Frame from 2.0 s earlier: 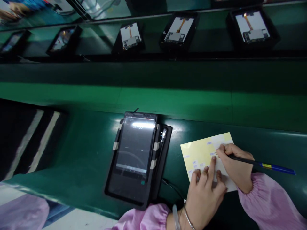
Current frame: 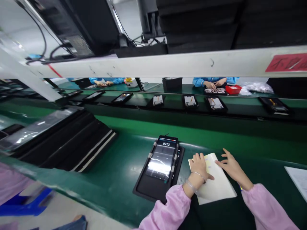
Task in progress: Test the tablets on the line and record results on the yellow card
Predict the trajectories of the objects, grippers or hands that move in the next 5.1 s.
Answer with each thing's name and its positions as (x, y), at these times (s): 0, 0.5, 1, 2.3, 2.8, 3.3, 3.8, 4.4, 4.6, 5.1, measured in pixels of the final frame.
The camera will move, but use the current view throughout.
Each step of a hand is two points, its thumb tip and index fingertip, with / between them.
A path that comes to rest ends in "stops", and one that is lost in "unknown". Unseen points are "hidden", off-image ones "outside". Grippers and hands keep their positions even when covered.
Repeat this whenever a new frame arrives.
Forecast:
blue ballpoint pen: (229, 170) (218, 167) stops
yellow label card: (213, 179) (202, 185) (189, 190) (197, 194) (196, 203) (208, 192) (217, 183) stops
tablet in taped black tray: (159, 166) (159, 166) (159, 166) (159, 166) (159, 166) (159, 166) (161, 166) (160, 165) (160, 166) (156, 177)
left hand: (213, 182)/(203, 157) (201, 175)/(199, 163) (180, 178)/(186, 177) (194, 191)/(193, 182) (192, 196)/(191, 197) (148, 159)/(152, 161) (147, 150)/(152, 144) (145, 150)/(152, 145) (139, 168)/(145, 158) (131, 176)/(134, 172)
right hand: (216, 160)/(221, 150) (206, 169)/(205, 162) (188, 180)/(190, 175) (199, 184)/(199, 180) (200, 192)/(199, 187) unknown

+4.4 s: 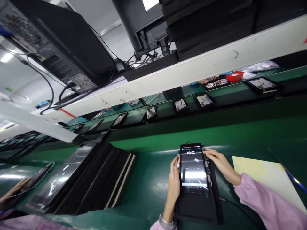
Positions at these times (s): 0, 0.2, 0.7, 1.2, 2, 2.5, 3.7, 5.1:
tablet in taped black tray: (194, 177) (194, 178) (195, 191) (195, 198) (165, 179) stops
tablet on black foam tray: (215, 185) (215, 185) (215, 185) (215, 185) (215, 185) (202, 182) (197, 186) (201, 183)
black USB cable: (224, 200) (224, 200) (224, 200) (227, 191) hidden hidden (227, 188) (227, 188)
left hand: (175, 166)/(178, 158) (177, 188)/(177, 174) (169, 198)/(169, 191) (180, 194)/(174, 185) (169, 179)/(167, 169) (186, 173)/(178, 165) (205, 207)/(213, 210) (158, 191)/(151, 187)
right hand: (206, 152)/(202, 151) (196, 141)/(195, 139) (199, 157)/(197, 157) (235, 194)/(232, 197) (212, 164)/(208, 159) (213, 172)/(209, 163) (202, 163)/(205, 166) (215, 173)/(216, 161)

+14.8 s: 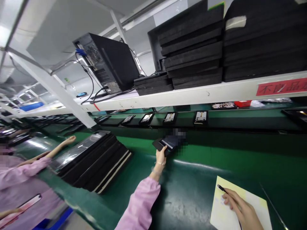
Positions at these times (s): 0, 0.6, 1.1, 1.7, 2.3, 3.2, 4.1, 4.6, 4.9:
black USB cable: (223, 189) (205, 193) (206, 196) (207, 197) (208, 198) (206, 198) (214, 203) stops
right hand: (229, 197)/(224, 190) (208, 191)/(208, 198) (209, 194)/(211, 202) (209, 195)/(209, 200) (209, 194)/(209, 202) (207, 197)/(209, 203) (216, 202)/(219, 211) (213, 205)/(216, 209) (214, 206)/(216, 210)

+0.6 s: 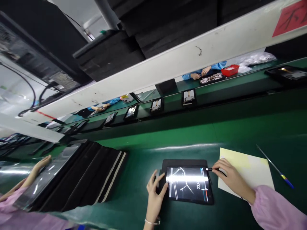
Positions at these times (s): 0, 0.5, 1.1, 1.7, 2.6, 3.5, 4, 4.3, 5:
black USB cable: (211, 169) (213, 172) (213, 172) (214, 172) (212, 173) (221, 176) stops
left hand: (166, 182)/(163, 174) (168, 182)/(166, 175) (168, 182)/(166, 175) (169, 182)/(167, 176) (171, 191)/(167, 176) (179, 196)/(164, 170) (210, 203)/(207, 197) (218, 220)/(213, 208) (205, 214)/(207, 211)
right hand: (214, 168)/(214, 173) (215, 170)/(217, 176) (214, 170)/(215, 174) (215, 169)/(216, 175) (213, 171)/(215, 176) (223, 175)/(227, 181) (221, 177)/(224, 181) (221, 178)/(224, 181) (222, 175)/(224, 181)

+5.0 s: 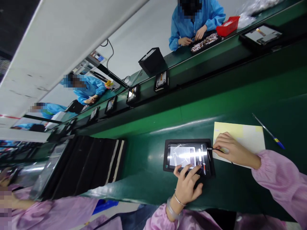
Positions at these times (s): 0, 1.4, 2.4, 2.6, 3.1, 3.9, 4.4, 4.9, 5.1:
tablet on black foam tray: (188, 158) (188, 158) (188, 158) (188, 158) (190, 160) (190, 144) (190, 102) (192, 94) (192, 94)
black USB cable: (212, 149) (212, 149) (213, 149) (213, 149) (236, 156) (233, 151) (236, 150) (240, 149) (240, 149)
left hand: (199, 181)/(201, 178) (206, 168)/(203, 162) (205, 179)/(205, 148) (204, 178)/(204, 148) (208, 183)/(207, 150) (188, 158)/(176, 142) (188, 111)/(179, 102) (234, 160)/(238, 154) (238, 166)/(245, 155)
right hand: (214, 148)/(216, 152) (215, 148)/(217, 152) (218, 149)/(215, 153) (219, 147)/(216, 153) (245, 158)/(239, 160) (237, 155)/(237, 154) unknown

